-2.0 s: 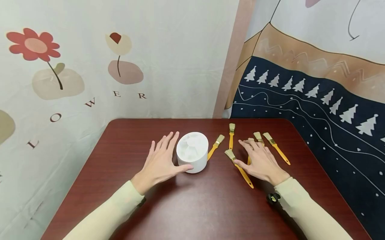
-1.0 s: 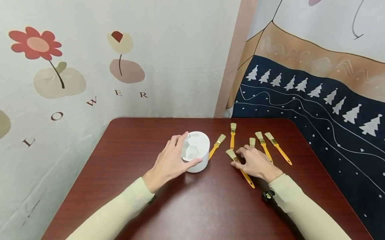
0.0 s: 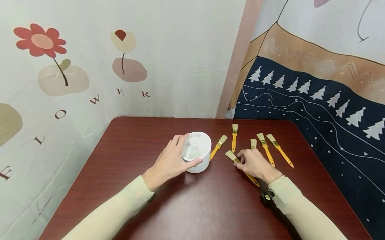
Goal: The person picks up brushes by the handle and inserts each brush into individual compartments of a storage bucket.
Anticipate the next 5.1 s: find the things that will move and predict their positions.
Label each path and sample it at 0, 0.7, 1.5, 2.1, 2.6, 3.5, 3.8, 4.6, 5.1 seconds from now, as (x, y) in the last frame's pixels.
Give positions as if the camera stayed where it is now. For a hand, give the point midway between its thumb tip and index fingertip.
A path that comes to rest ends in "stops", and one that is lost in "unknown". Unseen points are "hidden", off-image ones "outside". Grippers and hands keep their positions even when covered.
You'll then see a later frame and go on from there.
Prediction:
yellow-handled paintbrush: (242, 168) (241, 161) (235, 151) (228, 142) (226, 144) (212, 141) (208, 149) (206, 156) (201, 155)
right hand: (231, 161) (231, 160) (228, 154) (222, 146) (217, 143) (202, 140) (198, 148) (202, 153) (215, 140)

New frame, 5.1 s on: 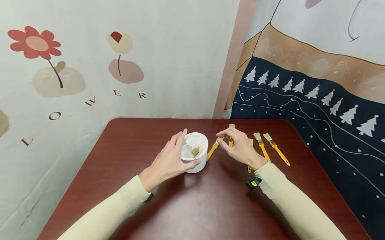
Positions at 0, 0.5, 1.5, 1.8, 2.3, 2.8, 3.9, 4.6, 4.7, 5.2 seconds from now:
yellow-handled paintbrush: (214, 148) (214, 148) (221, 150) (224, 146) (226, 136) (229, 130) (219, 130) (206, 137) (205, 137) (200, 144)
right hand: (212, 140) (211, 144) (219, 149) (223, 145) (225, 137) (225, 130) (215, 132) (202, 139) (201, 140) (195, 146)

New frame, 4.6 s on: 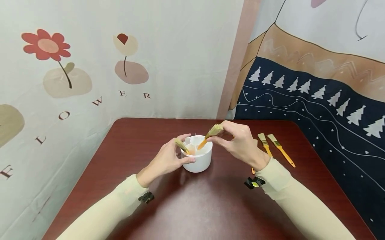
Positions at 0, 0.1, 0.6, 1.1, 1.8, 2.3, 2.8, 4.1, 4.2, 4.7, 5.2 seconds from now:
yellow-handled paintbrush: (209, 136) (209, 137) (205, 143) (202, 147) (200, 149) (201, 151) (197, 154) stops
yellow-handled paintbrush: (235, 132) (235, 132) (235, 132) (235, 132) (235, 132) (235, 132) (235, 132) (237, 140) stops
right hand: (205, 139) (204, 140) (198, 146) (197, 151) (196, 154) (196, 154) (204, 147) (229, 136) (229, 136) (229, 139) (228, 142)

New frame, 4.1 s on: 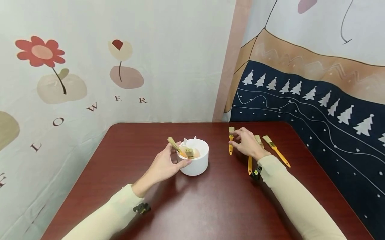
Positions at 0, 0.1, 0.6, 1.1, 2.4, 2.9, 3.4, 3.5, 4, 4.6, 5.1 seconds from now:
yellow-handled paintbrush: (231, 141) (231, 141) (231, 141) (232, 143) (232, 142) (231, 141) (225, 136) (224, 136) (219, 132) (203, 136) (195, 149)
right hand: (225, 138) (225, 138) (224, 142) (224, 144) (225, 137) (224, 134) (219, 133) (218, 132) (213, 129) (199, 137) (192, 153)

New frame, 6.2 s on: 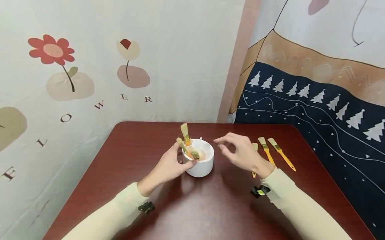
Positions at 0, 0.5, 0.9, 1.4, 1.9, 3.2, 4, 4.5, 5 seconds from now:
yellow-handled paintbrush: (254, 159) (254, 159) (254, 159) (255, 160) (256, 160) (247, 150) (222, 139) (205, 143) (198, 156)
right hand: (212, 145) (242, 145) (253, 151) (250, 152) (249, 153) (239, 144) (216, 138) (199, 146) (193, 161)

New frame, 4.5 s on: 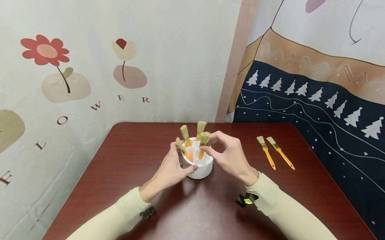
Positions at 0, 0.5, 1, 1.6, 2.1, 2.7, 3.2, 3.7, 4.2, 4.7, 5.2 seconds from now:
yellow-handled paintbrush: (203, 145) (196, 157) (194, 160) (186, 156) stops
yellow-handled paintbrush: (266, 152) (266, 152) (266, 152) (266, 152) (266, 152) (266, 152) (266, 152) (269, 152) (268, 153) (270, 155) (274, 155)
right hand: (197, 147) (192, 161) (195, 161) (219, 149) (236, 145) (255, 143) (262, 142) (260, 143) stops

